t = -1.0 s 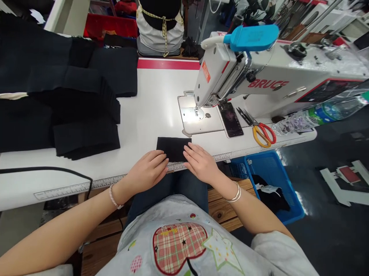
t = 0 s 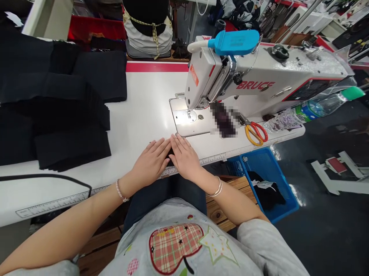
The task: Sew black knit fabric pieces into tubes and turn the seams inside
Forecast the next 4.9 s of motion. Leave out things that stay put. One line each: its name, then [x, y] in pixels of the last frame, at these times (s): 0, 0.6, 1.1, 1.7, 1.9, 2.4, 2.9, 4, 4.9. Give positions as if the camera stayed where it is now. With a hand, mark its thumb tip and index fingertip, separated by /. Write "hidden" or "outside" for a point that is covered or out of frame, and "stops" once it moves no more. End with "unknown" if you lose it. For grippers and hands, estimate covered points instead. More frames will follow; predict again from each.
folded black fabric cuff: [170, 153] [170, 152] [170, 152] [163, 151] [161, 151] [160, 152] [159, 154] [172, 154] [175, 151]
left hand: [168, 159]/[173, 142] [169, 160]/[172, 141] [169, 160]/[172, 142] [162, 158]/[166, 140] [160, 158]/[163, 140] [156, 158]/[161, 140] [156, 159]/[162, 141] [172, 153]/[179, 144] [172, 154]/[177, 140]
right hand: [170, 154]/[170, 138] [169, 155]/[171, 138] [168, 153]/[171, 138] [156, 150]/[163, 133] unknown

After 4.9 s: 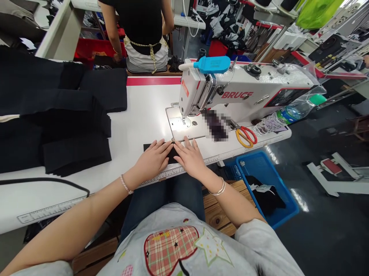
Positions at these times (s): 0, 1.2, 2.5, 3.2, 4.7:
folded black fabric cuff: [171, 154] [164, 153] [156, 153] [157, 154] [152, 154]
left hand: [168, 157]/[172, 145] [168, 159]/[176, 147] [155, 157]/[156, 142] [155, 157]/[156, 142] [148, 161]/[151, 143]
right hand: [174, 156]/[172, 145] [174, 173]/[173, 158] [154, 153]/[156, 138] [154, 154]/[154, 139] [151, 158]/[151, 142]

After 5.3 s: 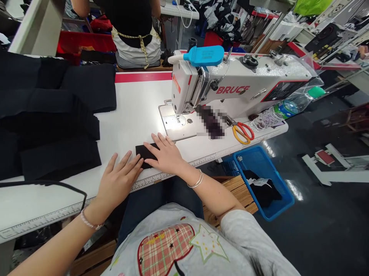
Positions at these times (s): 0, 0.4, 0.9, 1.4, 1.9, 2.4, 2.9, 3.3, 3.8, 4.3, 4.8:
folded black fabric cuff: [147, 154] [147, 154] [148, 154] [148, 155] [159, 156] [160, 156] [155, 154] [153, 156] [147, 156] [107, 145] [61, 147]
left hand: [139, 171]/[146, 159] [140, 170]/[144, 160] [142, 160]/[144, 148] [142, 159]/[145, 145] [144, 161]/[162, 149] [149, 162]/[162, 150] [135, 171]/[144, 160] [131, 177]/[137, 172] [132, 172]/[137, 168] [30, 181]/[11, 166] [9, 163]/outside

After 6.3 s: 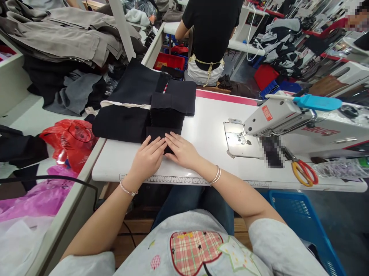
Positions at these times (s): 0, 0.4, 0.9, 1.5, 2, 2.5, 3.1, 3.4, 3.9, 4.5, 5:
black knit fabric square: hidden hidden [188, 95] [183, 95] [183, 95] [183, 95] [183, 95] [183, 94] [193, 95] [222, 160] [222, 162]
left hand: [161, 154]/[170, 143] [160, 156]/[170, 144] [160, 164]/[170, 148] [159, 165]/[168, 147] [158, 161]/[167, 147] [159, 157]/[164, 150] [159, 157]/[164, 150] [159, 157]/[164, 150] [156, 158]/[162, 151] [200, 182]/[207, 180] [214, 191]/[219, 188]
right hand: [164, 155]/[164, 139] [163, 157]/[162, 141] [202, 113]/[195, 110] [188, 112]/[188, 115] [190, 112]/[188, 115] [188, 112]/[189, 116] [190, 112]/[188, 116] [192, 111]/[188, 113] [215, 109]/[212, 110] [236, 191]/[231, 189] [235, 193]/[227, 190]

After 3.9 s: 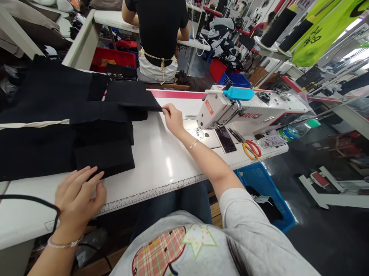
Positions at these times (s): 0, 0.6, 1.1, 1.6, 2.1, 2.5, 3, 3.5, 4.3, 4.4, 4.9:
black knit fabric square: [133, 97] [179, 161] [181, 163] [179, 163] [183, 158] [188, 157] [184, 157] [184, 156] stops
red and yellow handled scissors: [245, 143] [245, 143] [245, 143] [245, 143] [244, 143] [254, 164] [207, 207] [187, 205] [181, 194] [181, 194] [184, 199]
left hand: [101, 182]/[104, 173] [161, 191]/[167, 187] [179, 194]/[184, 189] [174, 196]/[183, 188] [185, 189]/[193, 180] [176, 171]/[178, 160] [167, 152]/[168, 147] stops
right hand: [164, 109]/[161, 110] [198, 186]/[193, 187] [199, 188]/[191, 188] [212, 178]/[202, 176] [250, 153]/[251, 147] [246, 162]/[248, 167] [205, 207]/[203, 218] [184, 201]/[186, 215] [179, 194]/[184, 205] [179, 194]/[185, 205] [183, 203]/[190, 214]

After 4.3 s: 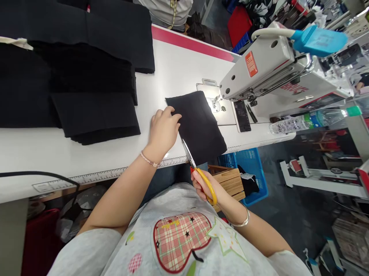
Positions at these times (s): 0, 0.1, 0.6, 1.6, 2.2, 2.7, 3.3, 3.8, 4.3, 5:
black knit fabric square: [197, 127] [198, 128] [199, 127] [199, 130] [199, 130] [199, 130] [199, 130] [199, 128] [204, 130] [197, 140]
red and yellow handled scissors: [196, 170] [196, 170] [199, 175] [252, 167] [255, 162] [261, 160] [272, 132] [265, 126] [280, 128] [280, 128]
left hand: [177, 122]/[180, 118] [177, 123]/[180, 118] [177, 123]/[181, 118] [181, 138]/[180, 136] [132, 195]/[138, 193] unknown
right hand: [193, 169]/[194, 180] [192, 169]/[195, 180] [196, 179]/[200, 188] [250, 166]/[235, 168] [252, 160]/[240, 162] [256, 157]/[246, 161] [263, 134]/[268, 139] [263, 130]/[266, 130] [245, 152]/[246, 140] [220, 145]/[214, 141]

